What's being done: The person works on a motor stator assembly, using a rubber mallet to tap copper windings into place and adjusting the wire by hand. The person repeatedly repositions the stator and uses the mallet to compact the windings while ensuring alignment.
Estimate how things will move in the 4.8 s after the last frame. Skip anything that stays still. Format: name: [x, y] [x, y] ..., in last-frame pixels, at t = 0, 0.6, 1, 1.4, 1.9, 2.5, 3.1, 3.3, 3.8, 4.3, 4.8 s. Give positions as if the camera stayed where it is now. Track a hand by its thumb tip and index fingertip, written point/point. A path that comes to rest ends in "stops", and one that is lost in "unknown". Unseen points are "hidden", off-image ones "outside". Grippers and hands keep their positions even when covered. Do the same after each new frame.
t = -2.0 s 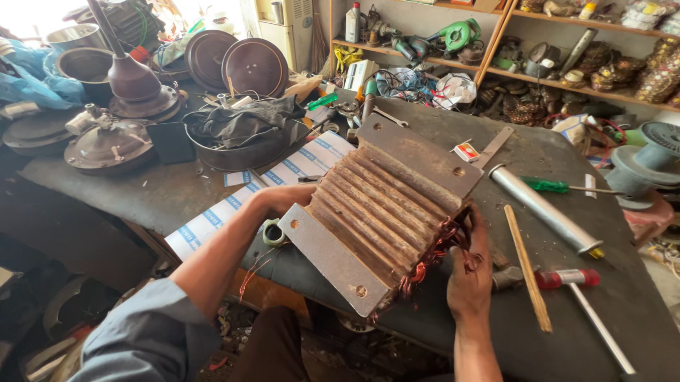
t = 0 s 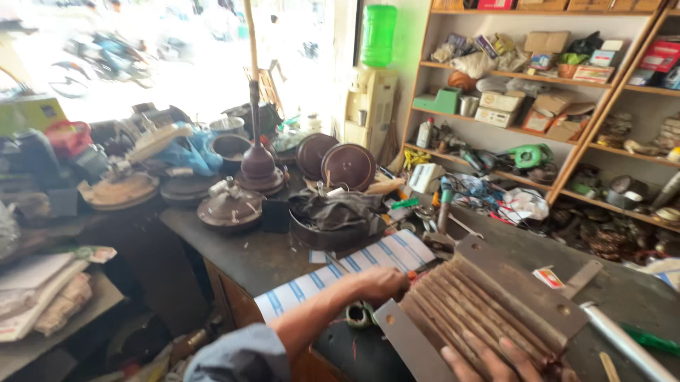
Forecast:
ribbed metal motor stator with copper windings: hidden [476, 321] [466, 311] [461, 321] [469, 318] [460, 340] [499, 367] [480, 358] outside stops
left hand: [396, 295]/[397, 296] [390, 232]/[404, 221] [471, 250]/[494, 216] [479, 259]/[495, 229] [479, 253]/[479, 221] [458, 329]/[508, 248] [531, 364]/[561, 287] outside/[578, 306] outside/[616, 345] outside/[602, 337] outside/[603, 336]

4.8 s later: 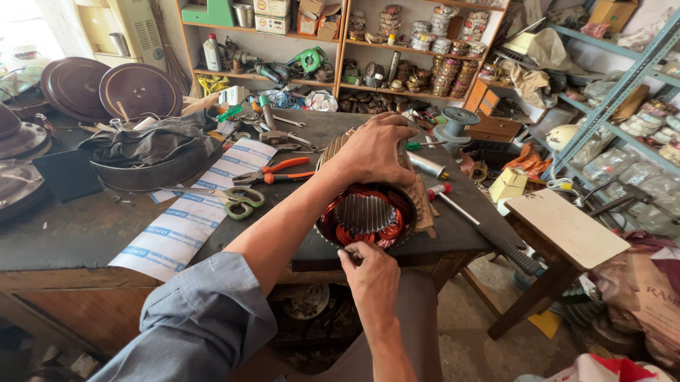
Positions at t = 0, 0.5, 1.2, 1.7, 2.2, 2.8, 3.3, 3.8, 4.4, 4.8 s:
left hand: [408, 179]/[410, 131] [408, 179]/[410, 131] [409, 180]/[413, 131] [410, 179]/[413, 130] [411, 181]/[414, 130] [396, 176]/[399, 122] [382, 172]/[395, 119] [388, 182]/[413, 131] [401, 181]/[425, 134] [406, 181]/[429, 142]
right hand: [340, 250]/[348, 251] [344, 253]/[351, 257] [343, 252]/[350, 257] [343, 251]/[350, 256] [343, 249]/[349, 253] [426, 150]/[419, 155] [380, 147]/[373, 153] [397, 162]/[387, 155] [389, 157]/[384, 148] [446, 167]/[452, 142]

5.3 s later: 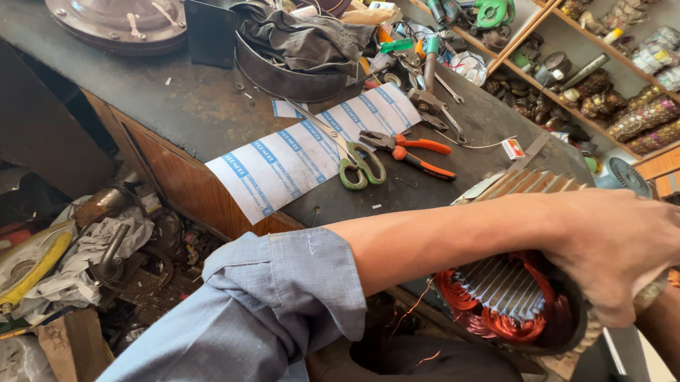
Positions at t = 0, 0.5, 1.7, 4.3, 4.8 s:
left hand: [608, 301]/[676, 271] [607, 302]/[679, 277] [608, 306]/[677, 274] [603, 300]/[671, 266] [599, 307]/outside

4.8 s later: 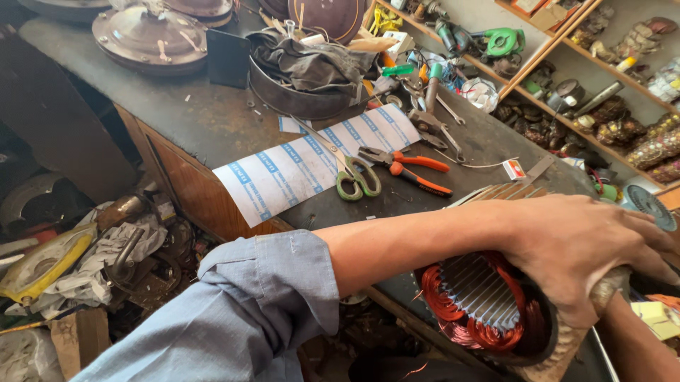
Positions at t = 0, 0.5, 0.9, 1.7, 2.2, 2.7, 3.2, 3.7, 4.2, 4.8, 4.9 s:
ribbed metal motor stator with copper windings: [499, 276] [498, 277] [498, 277] [500, 276] [498, 274] [497, 273] [498, 276] [499, 275] [502, 273] [513, 264] [513, 265]
left hand: [573, 313]/outside [572, 318]/outside [564, 321]/[676, 283] [575, 314]/[673, 279] [568, 314]/[670, 277] [567, 312]/[669, 273] [566, 318]/[668, 276] [566, 318]/[674, 278] [569, 314]/[661, 266] [574, 280]/[634, 204] [577, 275]/[623, 194]
right hand: [599, 299]/[640, 271] [596, 289]/[635, 266] [594, 274]/[630, 253] [602, 268]/[636, 252] [606, 265]/[637, 253] [608, 265]/[638, 256] [606, 260]/[632, 253] [618, 269]/[635, 262] outside/[672, 371] [456, 353]/[451, 341] [463, 348]/[461, 338]

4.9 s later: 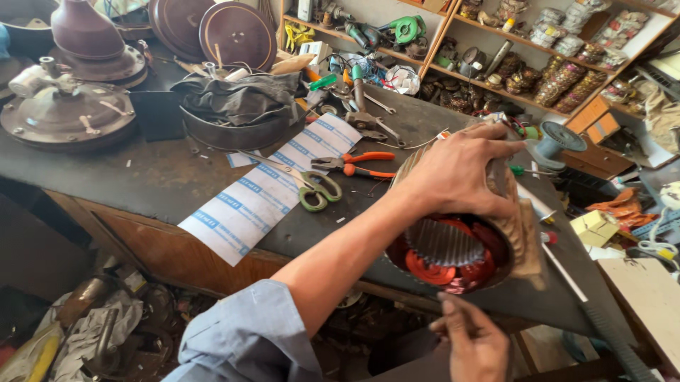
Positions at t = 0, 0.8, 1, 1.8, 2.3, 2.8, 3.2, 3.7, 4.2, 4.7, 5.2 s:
ribbed metal motor stator with copper windings: [461, 221] [444, 220] [441, 219] [444, 223] [447, 225] [441, 220] [453, 219] [452, 215] [457, 217] [456, 220] [459, 222]
left hand: [506, 213]/[519, 142] [486, 208]/[494, 140] [486, 208]/[494, 141] [490, 211]/[497, 145] [492, 210]/[498, 143] [485, 209]/[494, 143] [482, 201]/[503, 139] [488, 198]/[513, 138] [495, 200]/[522, 136] stops
right hand: [447, 304]/[443, 296] [435, 294]/[448, 297] [437, 301]/[449, 309] [447, 308]/[459, 318] [425, 284]/[442, 272] [540, 176]/[528, 178] [490, 149]/[480, 147] [467, 142]/[464, 128] [548, 166]/[540, 123] [531, 195]/[535, 138] [474, 151]/[491, 125]

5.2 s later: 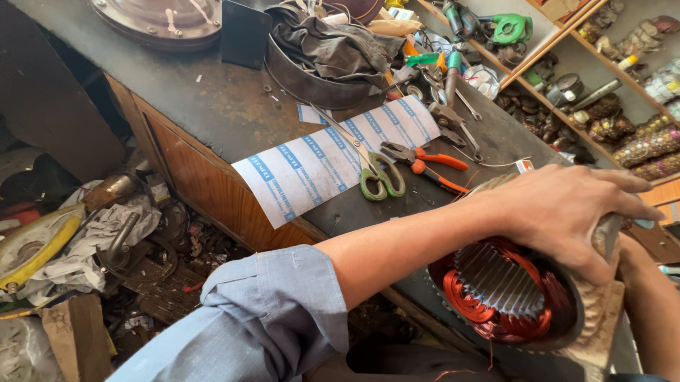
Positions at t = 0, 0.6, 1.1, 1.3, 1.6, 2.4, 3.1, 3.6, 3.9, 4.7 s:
right hand: [565, 199]/[596, 176] [570, 208]/[591, 177] [573, 207]/[589, 175] [575, 217]/[586, 183] [573, 207]/[597, 178] [571, 213]/[577, 185] [564, 215]/[573, 187] [567, 223]/[576, 196] [566, 224]/[573, 197] [561, 222]/[570, 189]

